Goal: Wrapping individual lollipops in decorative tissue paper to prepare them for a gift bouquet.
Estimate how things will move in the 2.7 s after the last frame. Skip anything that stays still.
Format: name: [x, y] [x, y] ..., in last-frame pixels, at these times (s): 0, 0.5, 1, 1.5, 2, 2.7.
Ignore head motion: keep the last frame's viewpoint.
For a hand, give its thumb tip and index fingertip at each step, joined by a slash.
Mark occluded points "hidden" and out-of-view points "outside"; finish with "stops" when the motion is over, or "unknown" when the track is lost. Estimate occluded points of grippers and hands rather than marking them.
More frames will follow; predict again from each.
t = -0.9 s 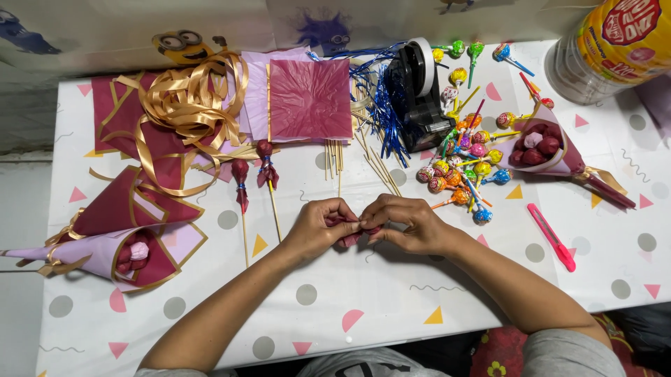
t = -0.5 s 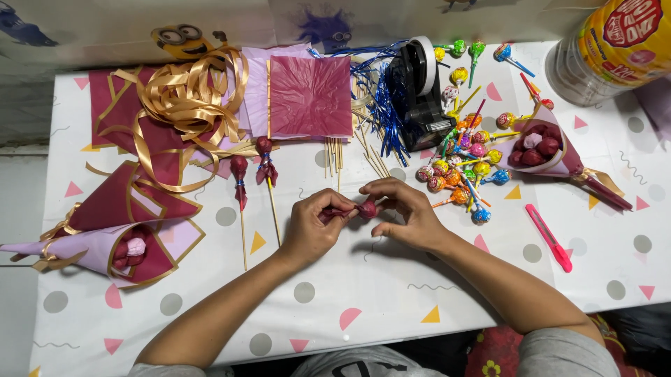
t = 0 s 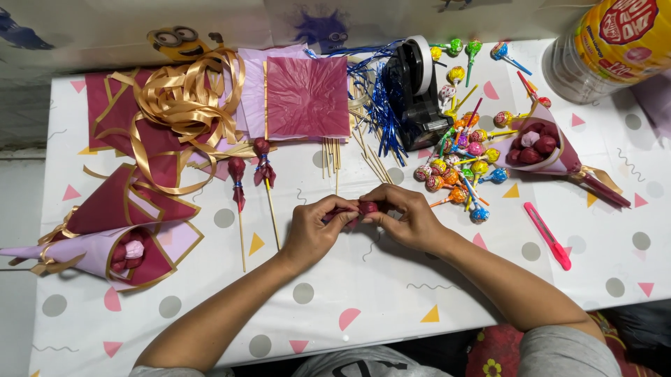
lollipop wrapped in maroon tissue paper: [367, 208] [368, 217] [368, 212] [365, 231] [371, 220] [363, 201]
left hand: [354, 209]/[357, 209] [353, 216]/[358, 214] [355, 212]/[356, 218] [359, 224]/[357, 230] [360, 221]/[359, 220] [350, 210]/[348, 207]
right hand: [363, 216]/[362, 199] [366, 224]/[360, 217] [363, 221]/[364, 206] [364, 236]/[359, 225] [363, 223]/[361, 212] [385, 198]/[386, 169]

